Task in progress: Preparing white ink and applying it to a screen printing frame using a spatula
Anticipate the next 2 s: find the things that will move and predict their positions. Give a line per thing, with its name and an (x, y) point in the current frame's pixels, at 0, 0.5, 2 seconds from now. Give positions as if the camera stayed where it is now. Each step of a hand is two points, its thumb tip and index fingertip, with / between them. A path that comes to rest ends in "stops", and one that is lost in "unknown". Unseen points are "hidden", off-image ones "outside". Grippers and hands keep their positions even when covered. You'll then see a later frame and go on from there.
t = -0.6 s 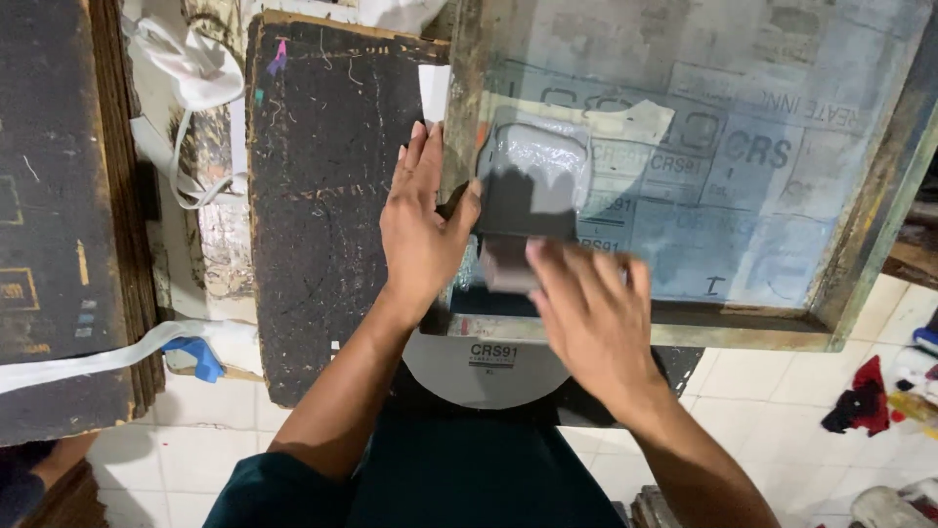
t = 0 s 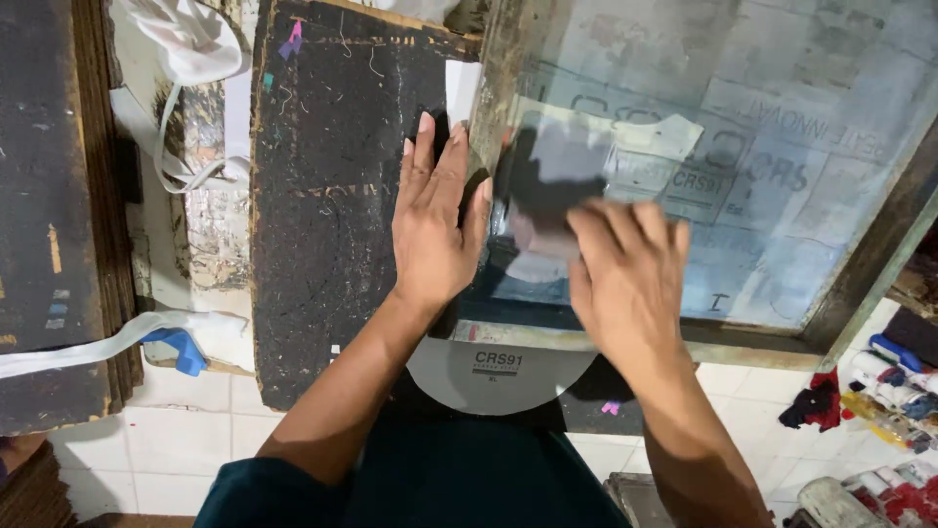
small dark squeegee: (560, 235) (555, 243) (544, 288)
left hand: (489, 179)/(465, 130) (483, 185)/(463, 130) (511, 200)/(470, 131)
right hand: (581, 245)/(572, 214) (579, 253)/(577, 217) (553, 331)/(552, 291)

